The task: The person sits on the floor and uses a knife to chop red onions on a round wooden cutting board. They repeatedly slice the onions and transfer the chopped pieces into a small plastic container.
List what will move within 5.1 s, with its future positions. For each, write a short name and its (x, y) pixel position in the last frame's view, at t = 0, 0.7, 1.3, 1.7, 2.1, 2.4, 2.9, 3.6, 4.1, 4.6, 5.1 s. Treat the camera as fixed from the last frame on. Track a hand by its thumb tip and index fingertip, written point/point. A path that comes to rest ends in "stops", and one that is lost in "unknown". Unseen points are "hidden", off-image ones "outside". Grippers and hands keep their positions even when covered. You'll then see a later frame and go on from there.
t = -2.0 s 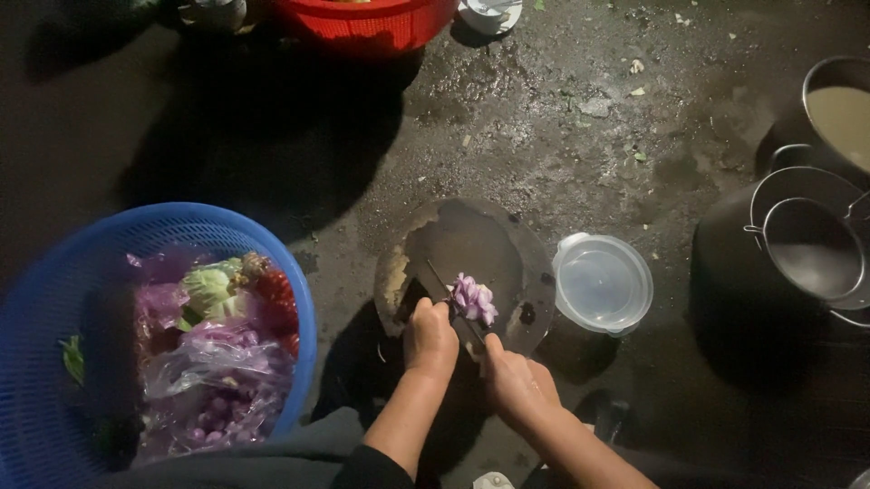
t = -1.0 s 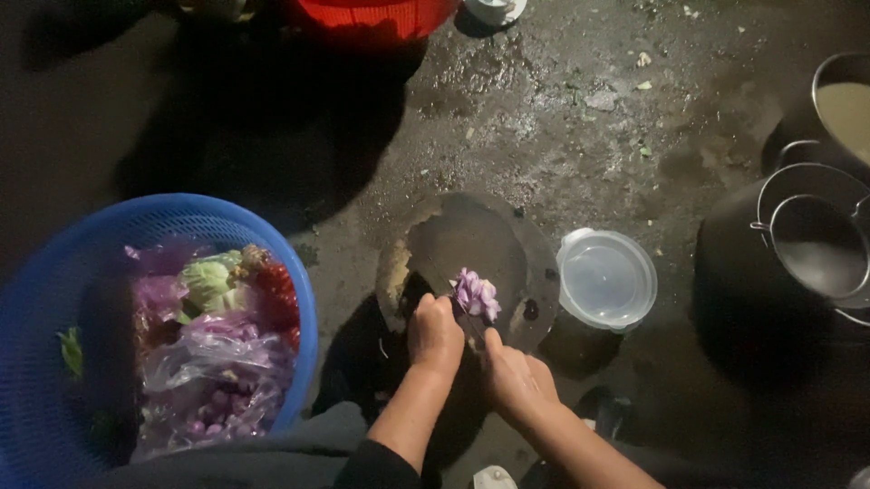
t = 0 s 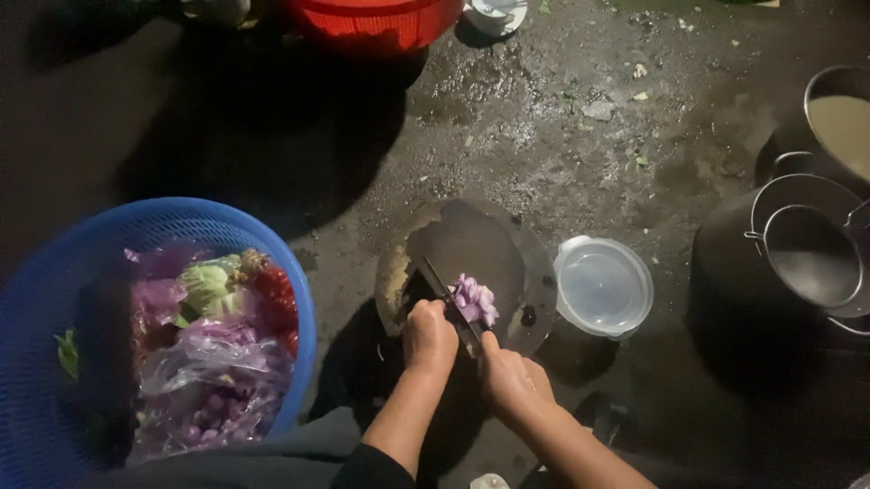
small purple shallot: hidden hidden hidden (445, 300) (424, 318) (434, 313) (417, 309) hidden hidden hidden hidden
left hand: (431, 322)/(443, 315) (439, 312)/(447, 313) (435, 321)/(445, 313) (432, 324)/(442, 326) (421, 324)/(426, 306) (440, 326)/(438, 311) (424, 306)/(422, 295) (426, 318)/(439, 309) (430, 328)/(437, 321) stops
right hand: (498, 374)/(492, 367) (489, 387)/(486, 361) (485, 382)/(484, 363) (503, 374)/(499, 367) (492, 380)/(495, 377) (496, 375)/(497, 381) (501, 383)/(501, 378) (501, 387)/(499, 381) (490, 389)/(489, 382) (485, 383)/(486, 382) (494, 395)/(489, 378)

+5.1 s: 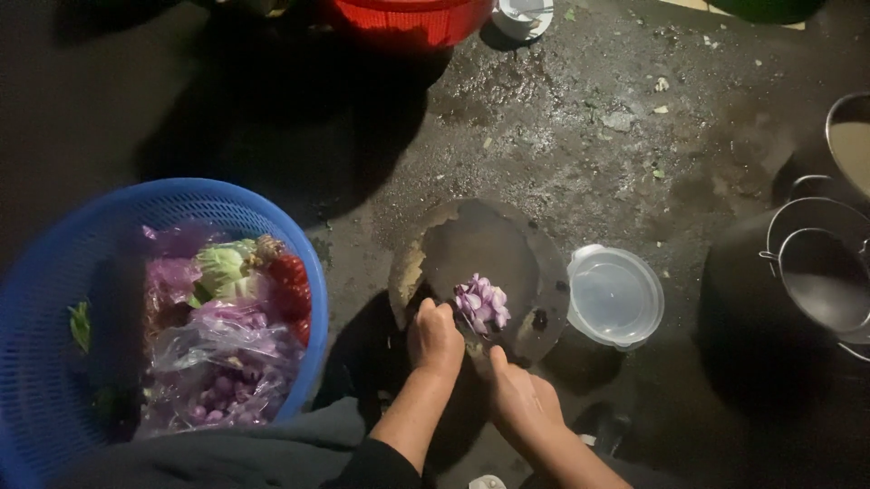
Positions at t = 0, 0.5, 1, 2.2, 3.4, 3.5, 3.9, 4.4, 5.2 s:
dark cleaver knife: (462, 315) (458, 316) (456, 309) (455, 309) (457, 310) (458, 312) (457, 312) (456, 312) (442, 320)
left hand: (437, 328)/(445, 321) (435, 327)/(442, 324) (437, 324)/(446, 323) (437, 322)/(444, 319) (434, 330)/(442, 323) (438, 319)/(447, 319) (434, 329)/(442, 324) (441, 317)/(446, 320) (237, 366)/(215, 372)
right hand: (505, 395)/(500, 379) (492, 380)/(495, 383) (498, 387)/(493, 375) (498, 378)/(493, 374) (497, 379)/(495, 379) (502, 388)/(497, 374) (494, 387)/(494, 379) (487, 386)/(493, 380) (479, 397)/(482, 369)

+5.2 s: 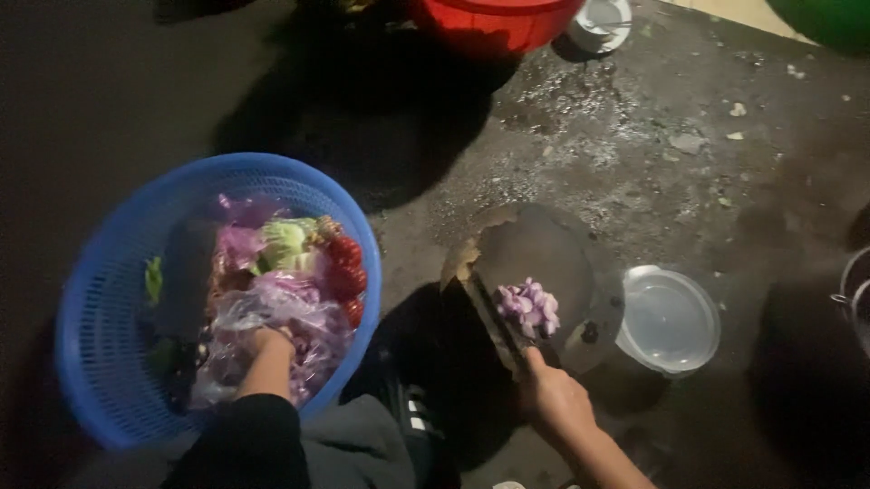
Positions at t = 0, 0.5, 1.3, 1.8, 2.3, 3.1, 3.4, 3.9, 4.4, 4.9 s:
dark cleaver knife: (495, 316) (516, 315) (524, 318) (523, 319) (522, 322) (520, 326) (515, 311) (516, 321) (513, 308) (509, 303)
left hand: (285, 335)/(263, 338) (295, 337)/(257, 307) (497, 328)/(503, 307) (490, 295)/(492, 291) (495, 320)/(492, 325) (486, 329)/(496, 329) stops
right hand: (525, 396)/(530, 370) (552, 374)/(558, 386) (565, 396)/(559, 390) (561, 391)/(558, 391) (562, 404)/(556, 393) (556, 403)/(550, 389) (550, 390)/(542, 379) (550, 396)/(544, 384) (539, 387)/(538, 375) (541, 382)/(537, 370)

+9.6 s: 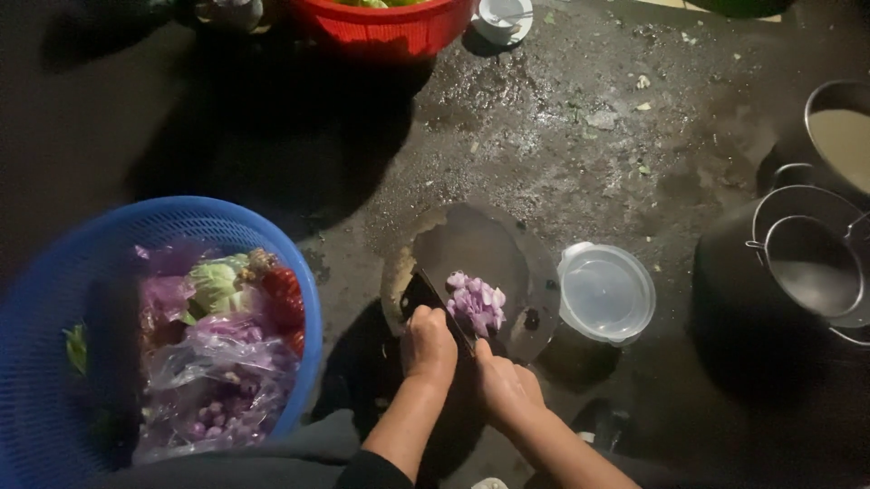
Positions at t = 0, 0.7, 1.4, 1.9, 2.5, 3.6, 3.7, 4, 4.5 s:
left hand: (435, 333)/(440, 329) (429, 330)/(437, 329) (426, 339)/(437, 330) (428, 335)/(439, 330) (427, 335)/(439, 330) (425, 337)/(436, 337) (427, 332)/(438, 331) (425, 328)/(433, 329) (243, 335)/(237, 354)
right hand: (487, 380)/(483, 370) (485, 382)/(480, 371) (488, 383)/(485, 376) (487, 385)/(481, 367) (496, 389)/(487, 368) (474, 379)/(474, 372) (481, 383)/(484, 376) (489, 389)/(491, 386) (468, 343)/(486, 381)

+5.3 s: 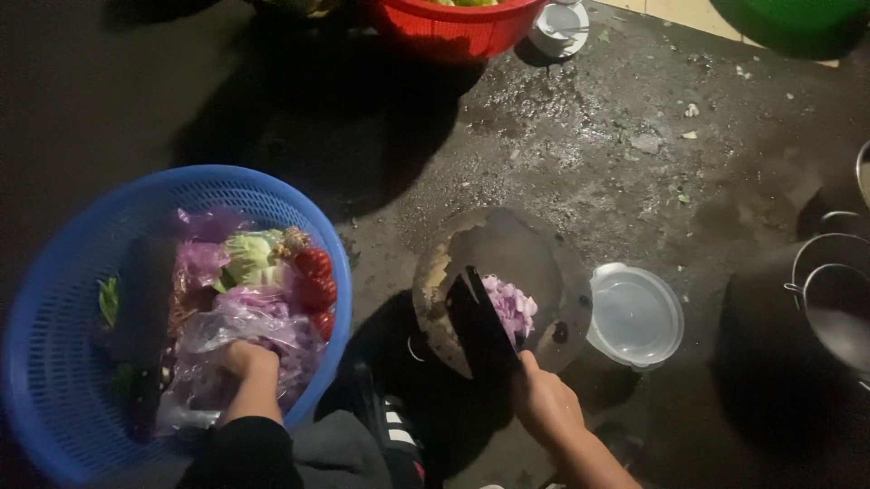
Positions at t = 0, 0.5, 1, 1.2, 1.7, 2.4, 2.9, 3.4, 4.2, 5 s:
small purple shallot: hidden (398, 333) (463, 310) (466, 311) hidden hidden hidden hidden hidden hidden
left hand: (233, 355)/(237, 346) (406, 337)/(382, 340) (469, 317)/(455, 289) (463, 314)/(465, 313) (459, 316)/(466, 321) (455, 330)/(469, 321) (459, 326)/(470, 320) (462, 323)/(470, 317) (463, 330)/(470, 316) (462, 321)/(470, 319)
right hand: (523, 371)/(527, 390) (525, 370)/(526, 389) (526, 387)/(532, 389) (531, 393)/(533, 389) (535, 399)/(531, 389) (526, 392)/(521, 385) (525, 396)/(521, 383) (518, 348)/(507, 387) (517, 382)/(512, 363) (509, 377)/(510, 368)

